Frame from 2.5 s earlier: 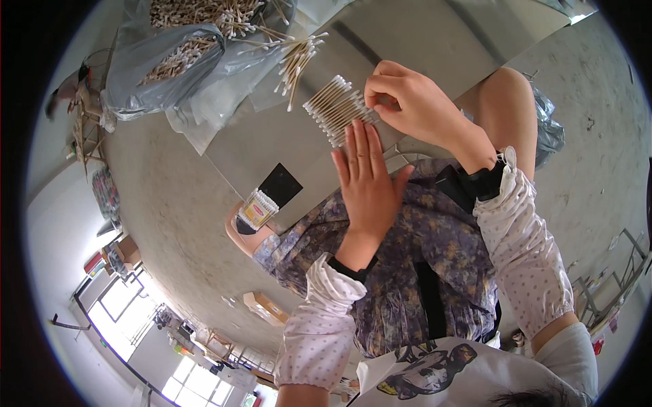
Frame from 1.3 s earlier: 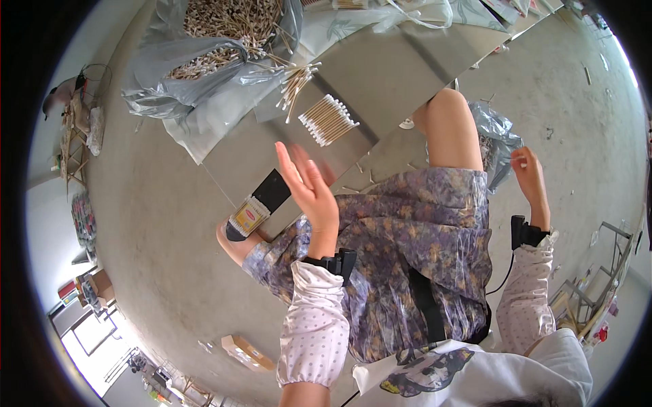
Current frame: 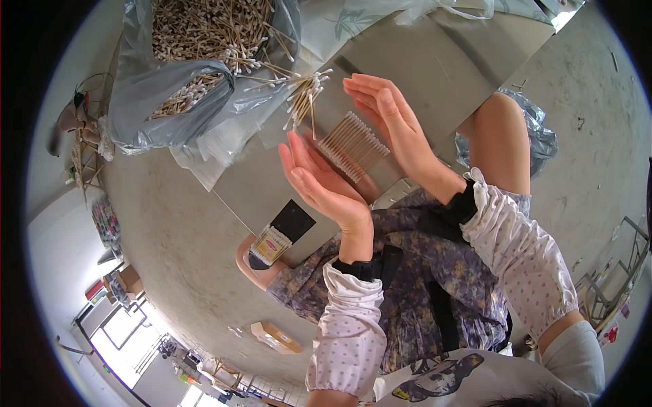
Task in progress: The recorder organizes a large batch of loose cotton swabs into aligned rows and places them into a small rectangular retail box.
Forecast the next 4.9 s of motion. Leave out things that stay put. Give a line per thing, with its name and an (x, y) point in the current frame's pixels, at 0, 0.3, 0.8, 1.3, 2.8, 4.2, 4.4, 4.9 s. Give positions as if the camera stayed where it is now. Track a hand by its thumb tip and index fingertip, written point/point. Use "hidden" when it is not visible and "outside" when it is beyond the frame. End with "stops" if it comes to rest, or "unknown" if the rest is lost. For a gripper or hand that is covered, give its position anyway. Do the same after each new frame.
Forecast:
aligned row of cotton swabs: (352, 146) (353, 146) (358, 150) (367, 145) stops
left hand: (291, 169)/(285, 140) (298, 167)/(290, 139) (302, 165)/(294, 135) (395, 158)/(316, 128) (397, 161)/(337, 125) unknown
right hand: (383, 88)/(351, 81) (378, 98)/(346, 91) (377, 97)/(344, 93) (435, 68)/(401, 58) (398, 132)/(390, 139) (388, 121)/(380, 127) (388, 122)/(381, 129) (386, 120)/(376, 125)

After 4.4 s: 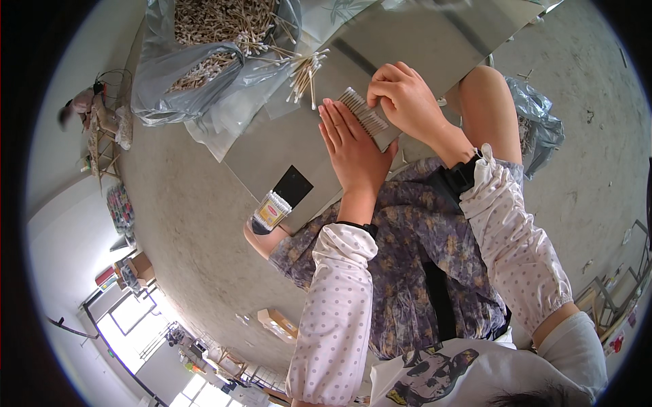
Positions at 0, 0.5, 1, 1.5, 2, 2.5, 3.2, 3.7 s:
aligned row of cotton swabs: (362, 114) (363, 114) (364, 115) (373, 122) (350, 133) (305, 176) (298, 179) (306, 175)
small bunch of cotton swabs: hidden hidden hidden (340, 91) (343, 71) (349, 68) stops
right hand: (382, 97)/(376, 103) (380, 94)/(370, 99) (379, 94)/(369, 96) (355, 82)/(354, 84) (353, 104)/(338, 74) (307, 150)/(284, 131) (300, 155)/(282, 137) (302, 149)/(283, 133)

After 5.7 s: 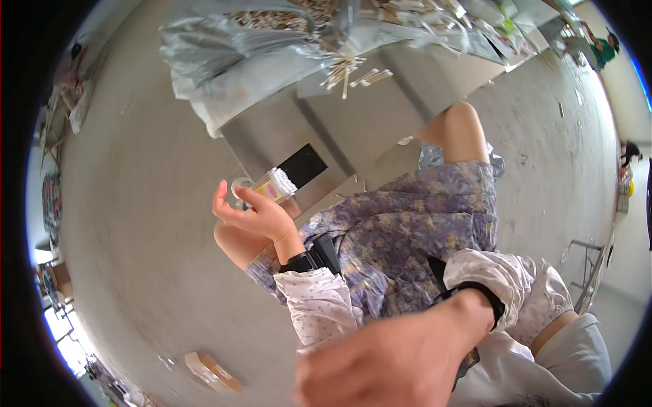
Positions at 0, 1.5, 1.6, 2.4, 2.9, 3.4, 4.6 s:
loose bunch of cotton swabs: hidden (367, 74) (372, 84) (366, 113) (373, 112) (367, 111) (365, 110)
left hand: (238, 192)/(226, 186) (357, 87)/(356, 75) (364, 87)/(362, 76) (345, 126)/(346, 111) (346, 124)/(349, 114) (313, 141)/(314, 131) (325, 121)/(324, 112)
right hand: outside (388, 120)/(383, 112) (389, 120)/(383, 113) (381, 117)/(376, 110) (388, 115)/(382, 110) (396, 107)/(391, 104) (398, 110)/(394, 107)

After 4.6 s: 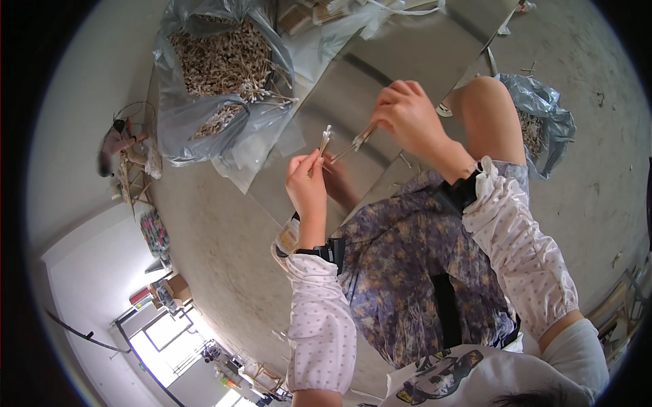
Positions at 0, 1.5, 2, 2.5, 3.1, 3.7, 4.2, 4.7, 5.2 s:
loose bunch of cotton swabs: (344, 140) (347, 148) (343, 121) (336, 111) (343, 112) (348, 129) (340, 121) (357, 135) (344, 129)
left hand: (321, 158)/(317, 148) (328, 143)/(328, 136) (365, 131)/(317, 117) (352, 124)/(310, 109) (376, 122)/(320, 106) (373, 139)/(323, 124) (368, 124)/(312, 112) (395, 145)/(336, 130) (369, 138)/(319, 123)
right hand: (384, 120)/(378, 120) (364, 108)/(353, 85) (385, 88)/(384, 64) (374, 93)/(369, 73) (381, 93)/(377, 74) (371, 99)/(367, 80) (372, 99)/(369, 78) (369, 104)/(365, 84) (374, 100)/(365, 88)

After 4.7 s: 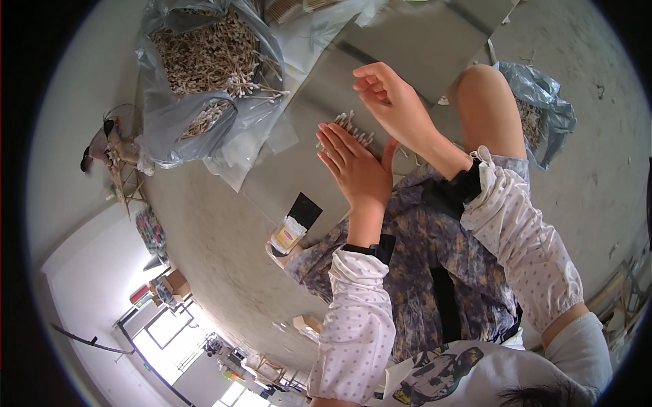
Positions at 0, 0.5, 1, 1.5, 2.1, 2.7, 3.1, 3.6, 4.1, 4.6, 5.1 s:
loose bunch of cotton swabs: (351, 131) (338, 125) (335, 134) (336, 133) (334, 137) (334, 137) (334, 137) (334, 137) (334, 137) (343, 136) (332, 111)
left hand: (392, 139)/(329, 125) (364, 132)/(310, 118) (324, 127)/(317, 130) (324, 126)/(316, 130) (346, 167)/(338, 170) (352, 177)/(346, 180) (351, 166)/(343, 166) (421, 231)/(421, 234) (351, 163)/(301, 136) (365, 148)/(317, 115) (364, 111)/(305, 96)
right hand: (364, 97)/(359, 76) (369, 93)/(360, 80) (365, 98)/(356, 91) (367, 98)/(357, 92) (364, 97)/(355, 93) (368, 95)/(359, 92) (377, 101)/(368, 97) (399, 81)/(388, 80) (391, 89)/(381, 84) (389, 89)/(378, 86) (383, 96)/(373, 92)

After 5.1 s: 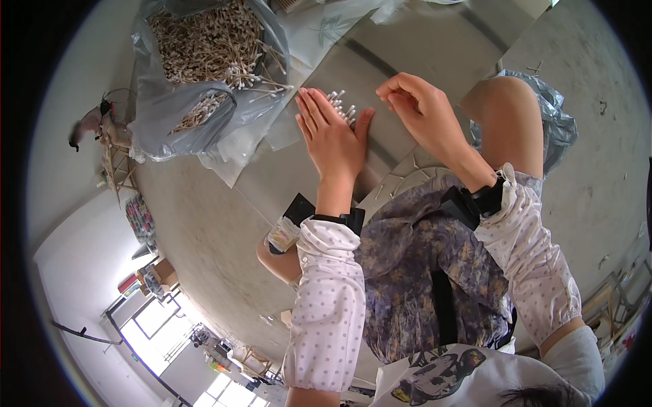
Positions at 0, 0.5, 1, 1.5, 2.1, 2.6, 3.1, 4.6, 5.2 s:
loose bunch of cotton swabs: (339, 109) (349, 141) (347, 141) (347, 139) (350, 140) (350, 138) (352, 139) (351, 140) (356, 136)
left hand: (372, 111)/(312, 91) (336, 158)/(293, 145) (306, 173)/(297, 151) (294, 158)/(294, 133) (357, 160)/(303, 146) (306, 165)/(299, 147) (373, 153)/(310, 140) (391, 178)/(313, 155) (403, 152)/(329, 132)
right hand: (396, 98)/(385, 93) (369, 90)/(363, 78) (362, 90)/(349, 80) (352, 94)/(339, 88) (372, 71)/(355, 68) (369, 87)/(352, 83) (375, 75)/(356, 71) (466, 25)/(432, 19) (390, 100)/(375, 107)

